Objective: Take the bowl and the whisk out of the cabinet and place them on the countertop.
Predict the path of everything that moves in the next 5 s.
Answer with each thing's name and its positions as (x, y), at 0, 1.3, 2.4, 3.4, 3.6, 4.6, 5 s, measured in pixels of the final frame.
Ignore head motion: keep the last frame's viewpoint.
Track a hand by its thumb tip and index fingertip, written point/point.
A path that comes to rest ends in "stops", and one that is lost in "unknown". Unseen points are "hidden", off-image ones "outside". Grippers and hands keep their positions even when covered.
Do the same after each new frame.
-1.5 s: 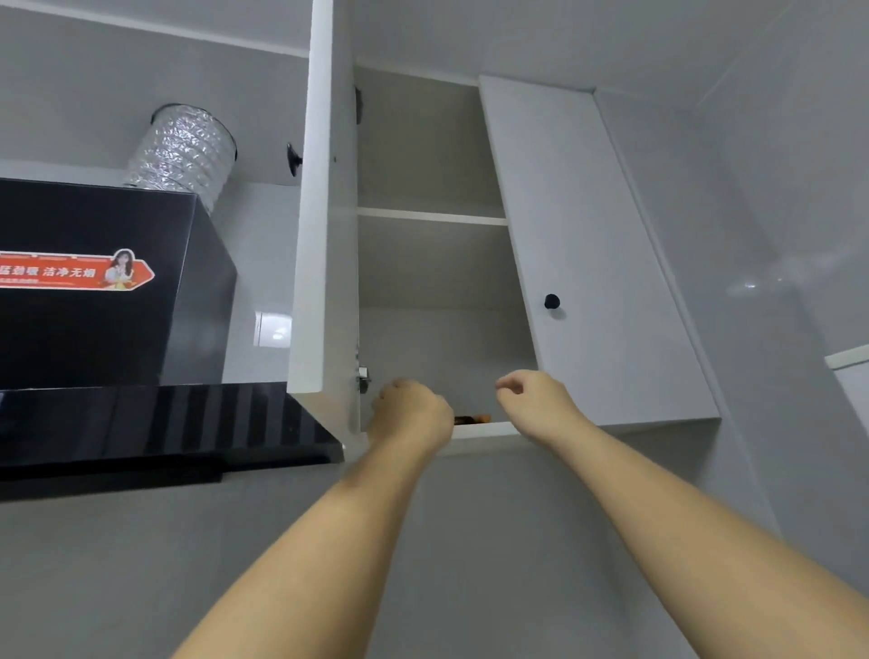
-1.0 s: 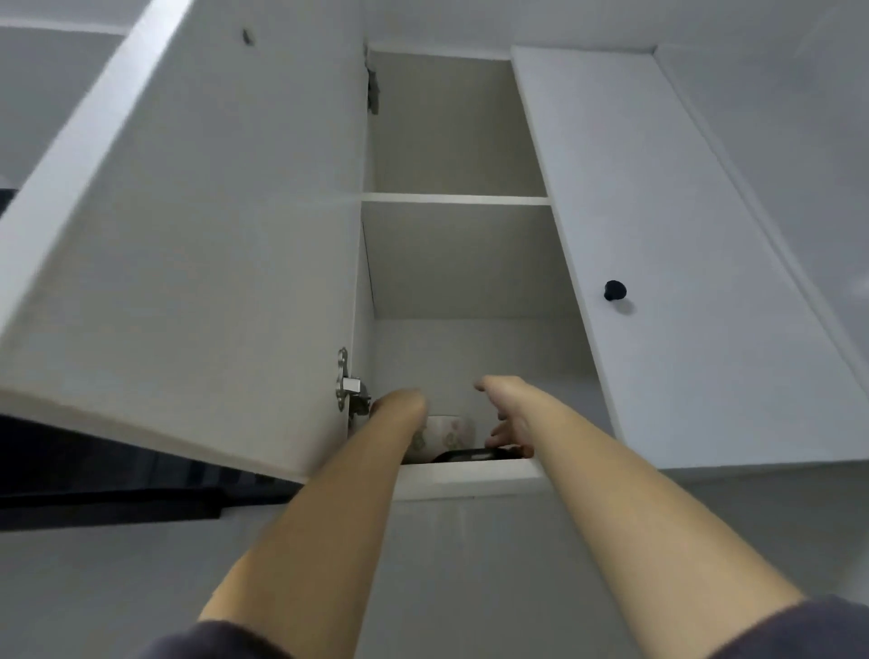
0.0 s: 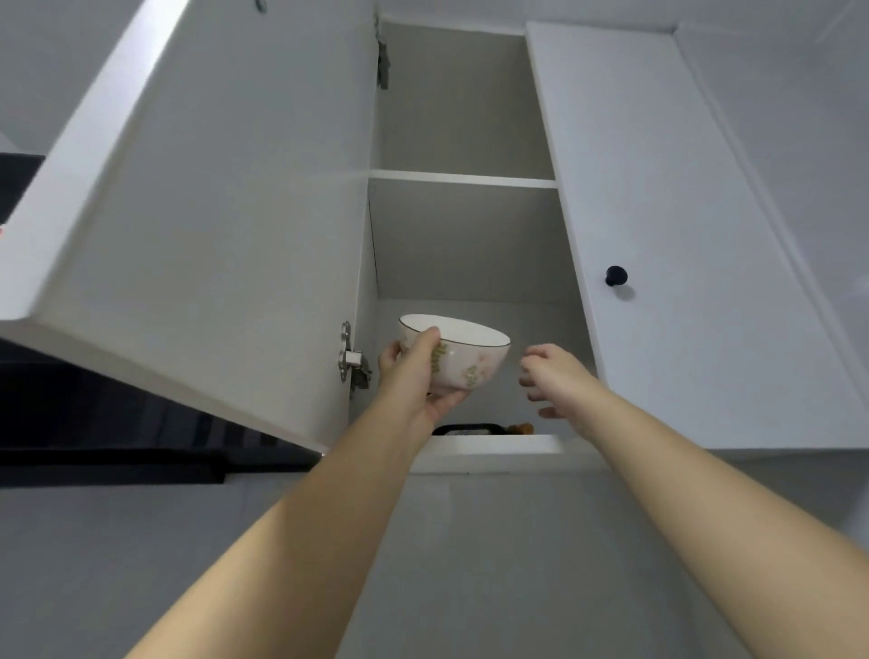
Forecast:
white floral bowl: (455, 353) outside hidden hidden hidden hidden hidden
whisk with orange handle: (521, 429) (545, 488) hidden hidden hidden hidden hidden
left hand: (442, 330)/(418, 334) outside/(316, 644) unknown
right hand: (523, 359)/(513, 350) (672, 630)/(652, 569) unknown

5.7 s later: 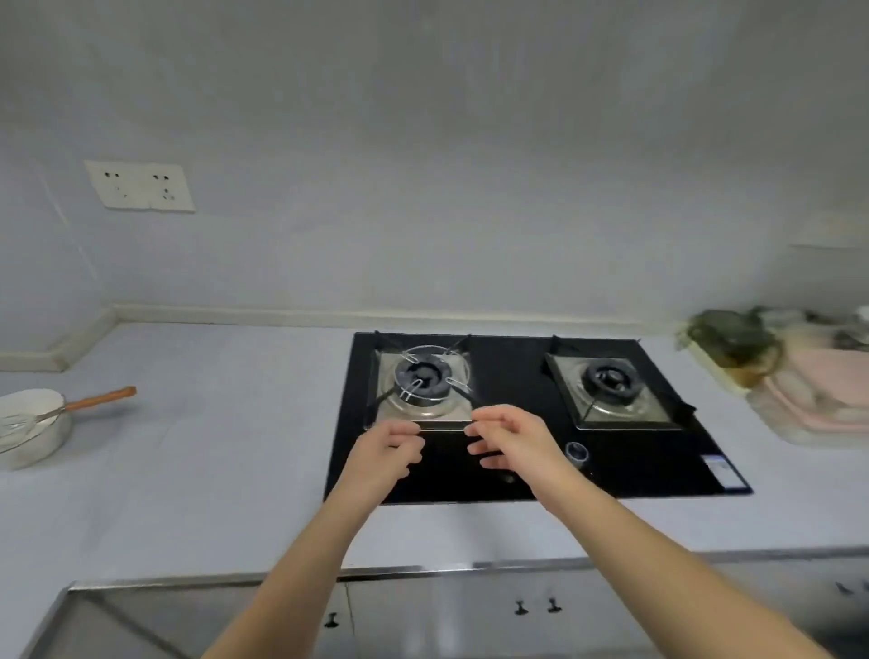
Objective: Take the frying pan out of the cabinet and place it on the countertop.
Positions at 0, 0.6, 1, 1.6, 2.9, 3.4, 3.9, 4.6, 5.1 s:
left hand: (421, 441)/(421, 429) outside outside outside outside outside outside outside outside
right hand: (477, 426)/(469, 417) outside outside outside outside outside outside unknown

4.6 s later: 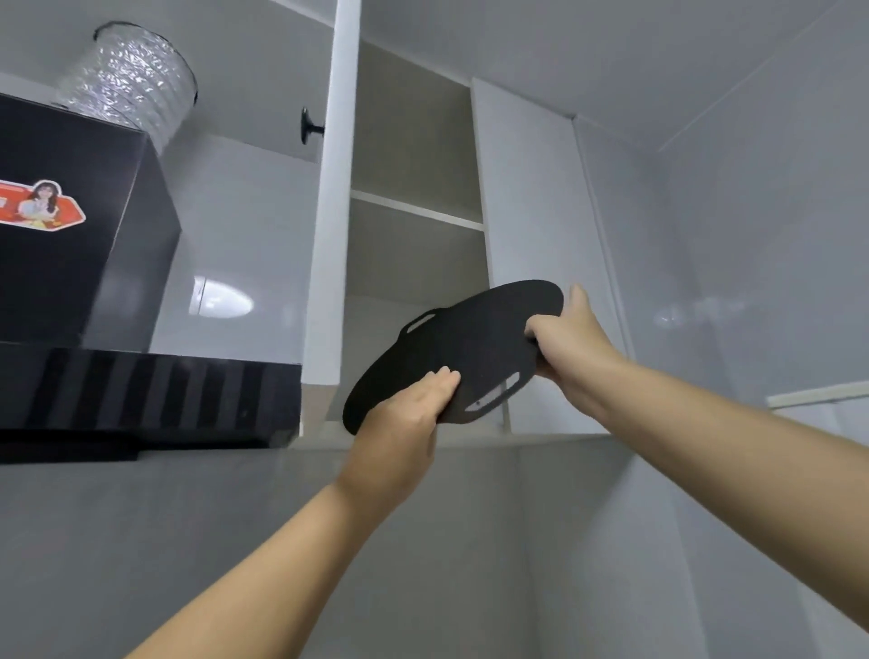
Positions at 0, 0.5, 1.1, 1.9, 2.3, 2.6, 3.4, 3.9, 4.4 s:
flat black frying pan: (455, 356) (534, 479) (514, 540) (500, 566) (475, 561) (467, 568) outside outside hidden
white cabinet door with black knob: (331, 204) (331, 204) (353, 194) (412, 272) (404, 280) (404, 289) (395, 416) hidden hidden
left hand: (413, 423)/(447, 377) (417, 597)/(449, 496) (367, 397)/(343, 290) (382, 428)/(425, 387) (387, 437)/(419, 396) (413, 434)/(421, 394) outside unknown
right hand: (535, 336)/(545, 289) (621, 481)/(597, 449) (626, 540)/(598, 507) (567, 573)/(547, 552) (533, 568)/(520, 552) (523, 580)/(513, 563) outside outside unknown

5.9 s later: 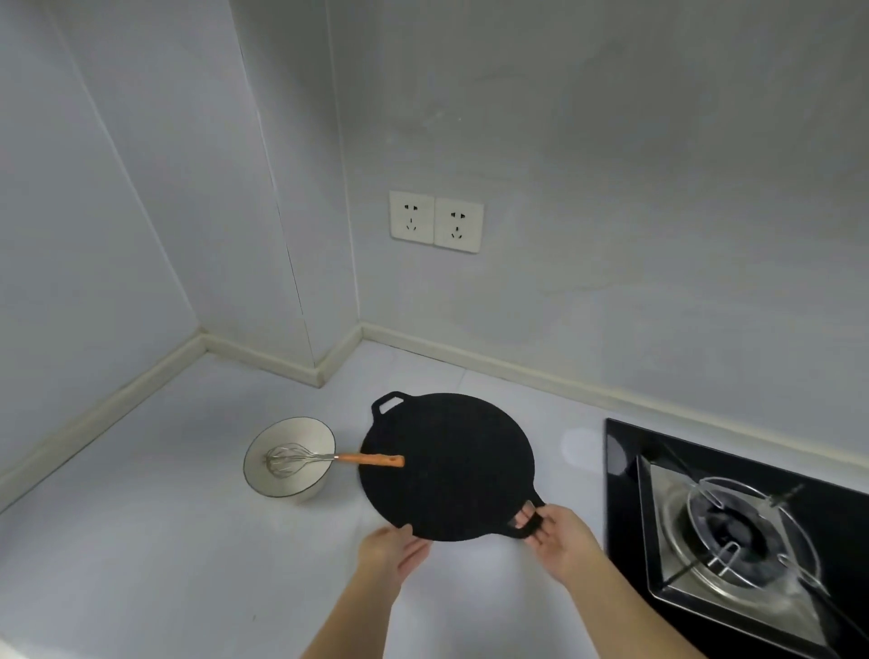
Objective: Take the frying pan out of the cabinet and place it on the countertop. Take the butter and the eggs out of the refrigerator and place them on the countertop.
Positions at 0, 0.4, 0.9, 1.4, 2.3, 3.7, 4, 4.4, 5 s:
flat black frying pan: (447, 465) (441, 446) (437, 433) stops
left hand: (413, 534)/(413, 532) (413, 514)/(416, 517) (403, 497)/(410, 514) (461, 518)/(467, 537) unknown
right hand: (537, 521)/(527, 509) (523, 500)/(518, 489) (527, 477)/(520, 469) (586, 504)/(578, 492) unknown

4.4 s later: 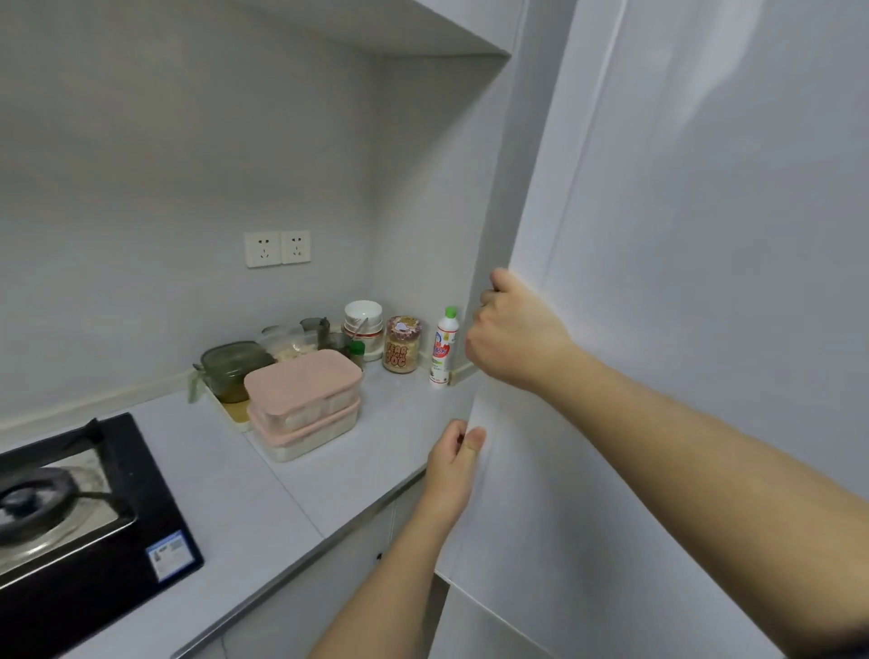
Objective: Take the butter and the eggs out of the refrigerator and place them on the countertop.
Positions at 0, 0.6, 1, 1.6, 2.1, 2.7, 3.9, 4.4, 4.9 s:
white upper refrigerator door: (679, 319) (763, 455) outside hidden hidden hidden hidden hidden hidden
left hand: (479, 427)/(472, 448) outside outside unknown
right hand: (513, 347)/(516, 355) (445, 473)/(470, 506) outside unknown

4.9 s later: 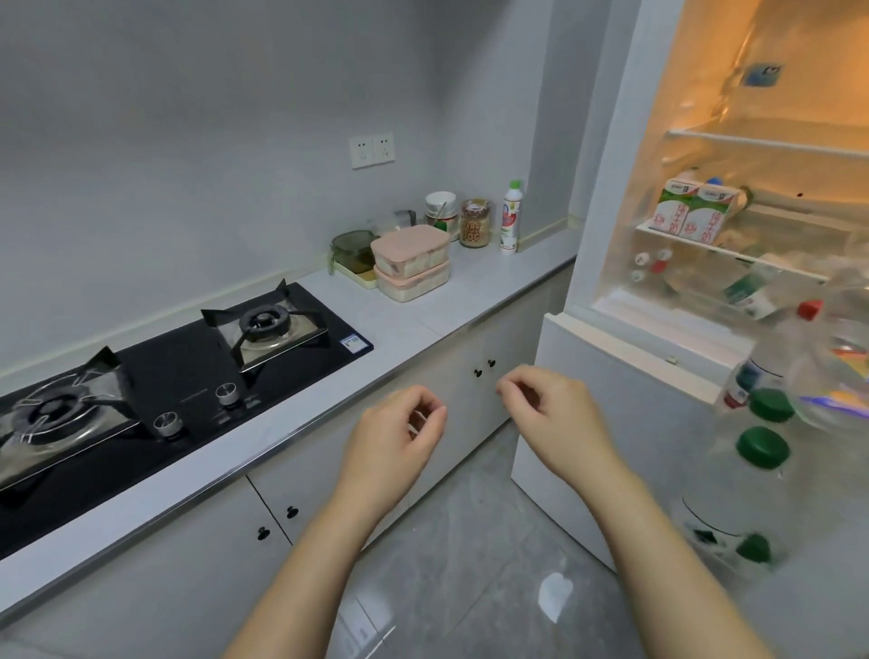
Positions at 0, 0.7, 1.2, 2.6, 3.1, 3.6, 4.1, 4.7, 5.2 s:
small blue and gold butter pack: (854, 359) (854, 359) (854, 359) (854, 359) (858, 358) (844, 306) outside (810, 164) (663, 187)
small blue and gold butter pack: (839, 404) (839, 404) (839, 404) (839, 404) (858, 403) (846, 388) outside (837, 158) (714, 195)
left hand: (437, 409)/(439, 421) (454, 262)/(458, 265) (556, 207)/(556, 208) outside (849, 359)/outside outside outside (831, 158)/(829, 146) (668, 163)/(677, 174)
right hand: (506, 385)/(500, 400) (506, 260)/(498, 267) (598, 208)/(586, 200) outside (856, 391)/outside (820, 388)/(851, 392) outside (842, 159)/(854, 145) (736, 173)/(710, 179)

